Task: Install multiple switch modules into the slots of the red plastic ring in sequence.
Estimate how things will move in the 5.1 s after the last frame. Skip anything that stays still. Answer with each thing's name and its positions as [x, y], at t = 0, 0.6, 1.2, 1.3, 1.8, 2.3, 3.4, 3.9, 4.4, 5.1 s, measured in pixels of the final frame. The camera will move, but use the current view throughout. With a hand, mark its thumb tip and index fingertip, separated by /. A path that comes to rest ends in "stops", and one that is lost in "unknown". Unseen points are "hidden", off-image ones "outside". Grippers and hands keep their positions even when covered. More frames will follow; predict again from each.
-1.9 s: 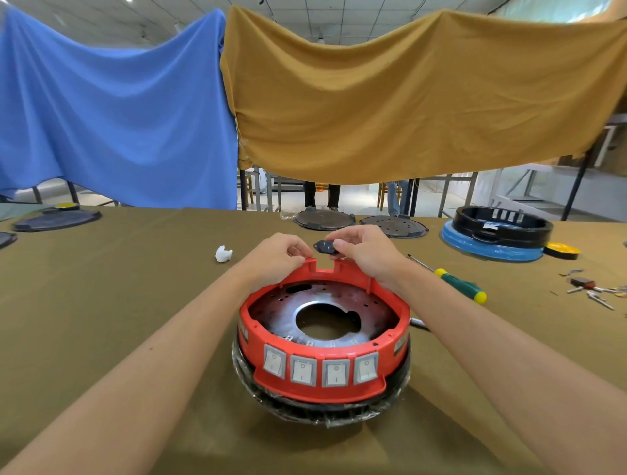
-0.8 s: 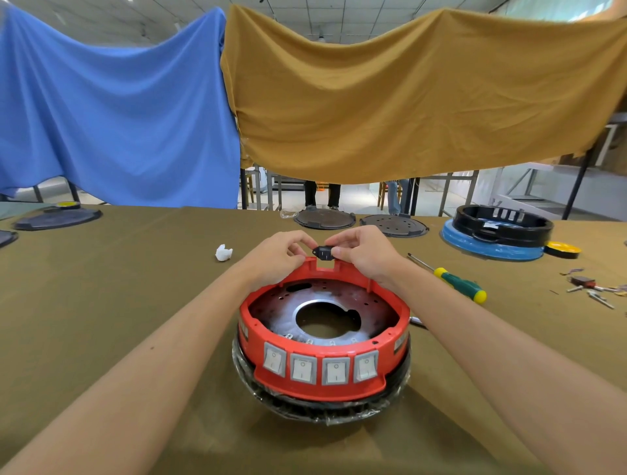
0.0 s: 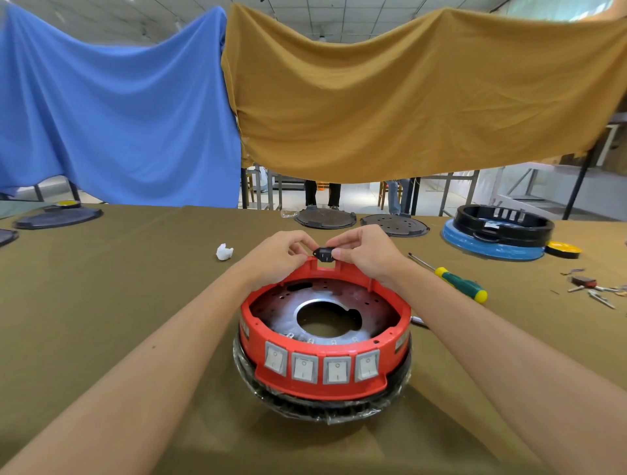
left hand: [305, 253]/[320, 251] [312, 243]/[315, 249] [315, 245]/[319, 254] [314, 246]/[320, 254] [313, 247]/[321, 253] [313, 248]/[320, 255] [313, 247]/[317, 251] [314, 249]/[317, 253] [313, 251]/[317, 256] [301, 245]/[320, 251]

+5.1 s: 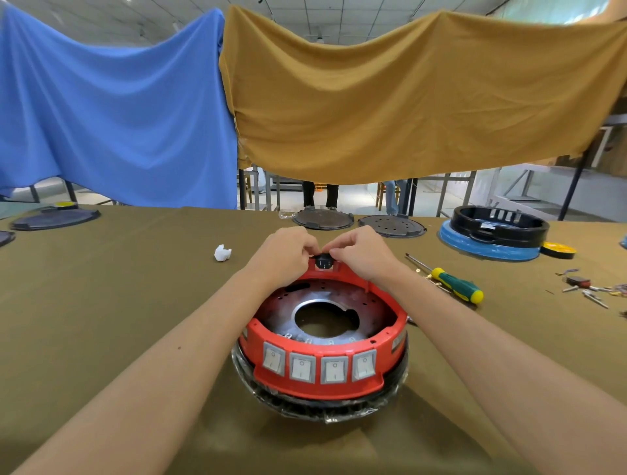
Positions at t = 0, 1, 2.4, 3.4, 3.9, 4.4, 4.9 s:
left hand: [298, 246]/[318, 252] [306, 257]/[327, 262] [322, 260]/[317, 263] [316, 262]/[320, 262] [310, 261]/[315, 260] [303, 262]/[309, 258] [286, 269]/[300, 259]
right hand: [334, 250]/[321, 250] [331, 261]/[336, 263] [323, 259]/[332, 260] [325, 261]/[326, 264] [322, 259]/[325, 263] [319, 255]/[333, 261] [312, 256]/[337, 259]

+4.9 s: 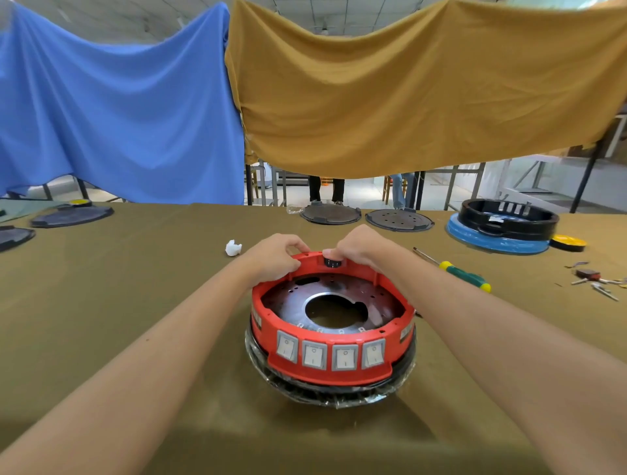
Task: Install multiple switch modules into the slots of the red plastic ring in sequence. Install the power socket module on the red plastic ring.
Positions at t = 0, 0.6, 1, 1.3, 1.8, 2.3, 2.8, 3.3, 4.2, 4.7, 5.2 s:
black power socket module: [332, 261] [347, 239] [380, 238] [379, 245] [385, 262] [373, 285] [374, 319] [341, 331] [339, 336] stops
red plastic ring housing with switches: [332, 325] [321, 307] [325, 292] [316, 288] [309, 295] [305, 309] [308, 320] [303, 314] [330, 318] stops
white connecting wire with brass terminals: hidden [460, 279] [460, 279] [460, 279] [460, 279] [460, 279] [460, 279] [460, 279] [460, 279] [423, 269] [423, 241]
left hand: [296, 263]/[310, 253] [270, 249]/[274, 242] [277, 262]/[256, 259] [260, 266]/[266, 262] [254, 251]/[255, 247] [248, 274]/[248, 279] [260, 267]/[264, 263] [248, 282]/[260, 268] [254, 275]/[263, 260] [250, 268]/[266, 257] [251, 268]/[267, 257]
right hand: [321, 250]/[346, 254] [365, 266]/[356, 259] [383, 257]/[380, 261] [371, 258]/[378, 263] [360, 248]/[356, 263] [354, 273]/[356, 283] [359, 280]/[362, 280] [365, 287]/[367, 286] [430, 258]/[418, 254] [427, 270]/[428, 270] [438, 244]/[441, 247]

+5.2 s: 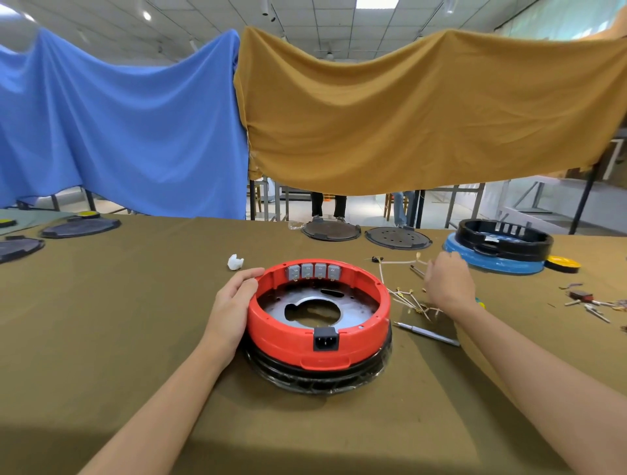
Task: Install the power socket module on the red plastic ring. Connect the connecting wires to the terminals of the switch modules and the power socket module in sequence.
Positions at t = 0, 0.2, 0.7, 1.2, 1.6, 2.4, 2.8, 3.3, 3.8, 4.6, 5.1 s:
white connecting wire with brass terminals: [411, 262] [417, 267] [331, 242] [321, 233] [320, 209] [330, 233] [335, 240] [328, 247] [325, 259] [323, 282] [323, 294]
left hand: [252, 283]/[267, 273] [253, 282]/[267, 272] [260, 296]/[278, 278] [309, 254]/[313, 259] [289, 235]/[303, 239] [304, 248]/[305, 233] [311, 256]/[314, 244] [309, 251]/[304, 246] [304, 257]/[299, 255] [295, 281]/[303, 285] [298, 294]/[303, 299]
right hand: [434, 262]/[436, 266] [437, 231]/[437, 236] [338, 240]/[340, 247] [336, 233]/[334, 238] [349, 233]/[350, 212] [358, 248]/[352, 235] [352, 245]/[359, 241] [345, 254]/[354, 251] [339, 263]/[351, 257] [341, 284]/[350, 285] [341, 291]/[342, 296]

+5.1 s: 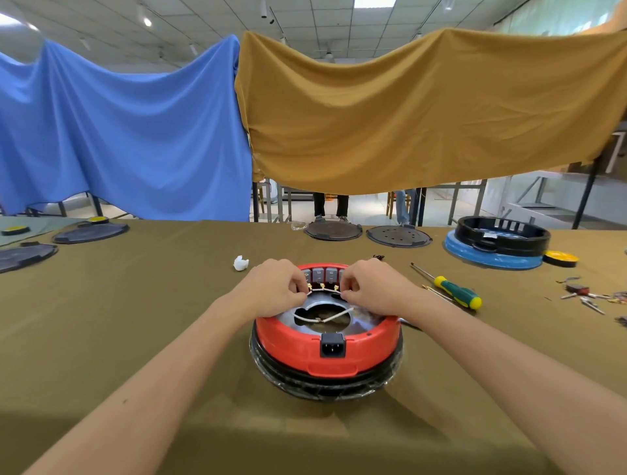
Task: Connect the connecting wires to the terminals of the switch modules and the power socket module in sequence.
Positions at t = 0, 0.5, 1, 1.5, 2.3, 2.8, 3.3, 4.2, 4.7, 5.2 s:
white connecting wire with brass terminals: [324, 290] [321, 283] [321, 278] [318, 292] [313, 296] [311, 297] [310, 297] [308, 290] [308, 294] [307, 297]
left hand: [302, 292]/[306, 297] [302, 287]/[305, 291] [302, 281]/[307, 286] [302, 290]/[303, 298] [299, 296]/[296, 301] stops
right hand: [343, 288]/[344, 293] [333, 284]/[329, 268] [336, 276]/[334, 274] [325, 294]/[320, 282] [318, 283]/[312, 284] [317, 288]/[313, 286] [316, 289]/[313, 290] [314, 284]/[318, 289] [311, 286]/[311, 284] [309, 285]/[307, 285]

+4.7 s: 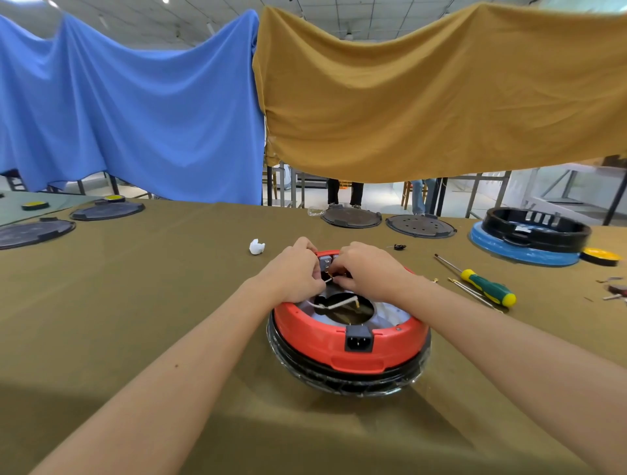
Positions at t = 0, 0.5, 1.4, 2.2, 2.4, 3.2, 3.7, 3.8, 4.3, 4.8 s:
left hand: [319, 278]/[316, 286] [317, 278]/[315, 285] [316, 275]/[313, 279] [329, 268]/[323, 251] [330, 267]/[324, 250] [328, 273]/[331, 272] stops
right hand: [332, 273]/[331, 271] [330, 272]/[326, 272] [329, 269]/[335, 273] [346, 256]/[340, 259] [352, 253]/[346, 256] [345, 269]/[344, 274] [345, 273]/[343, 274] stops

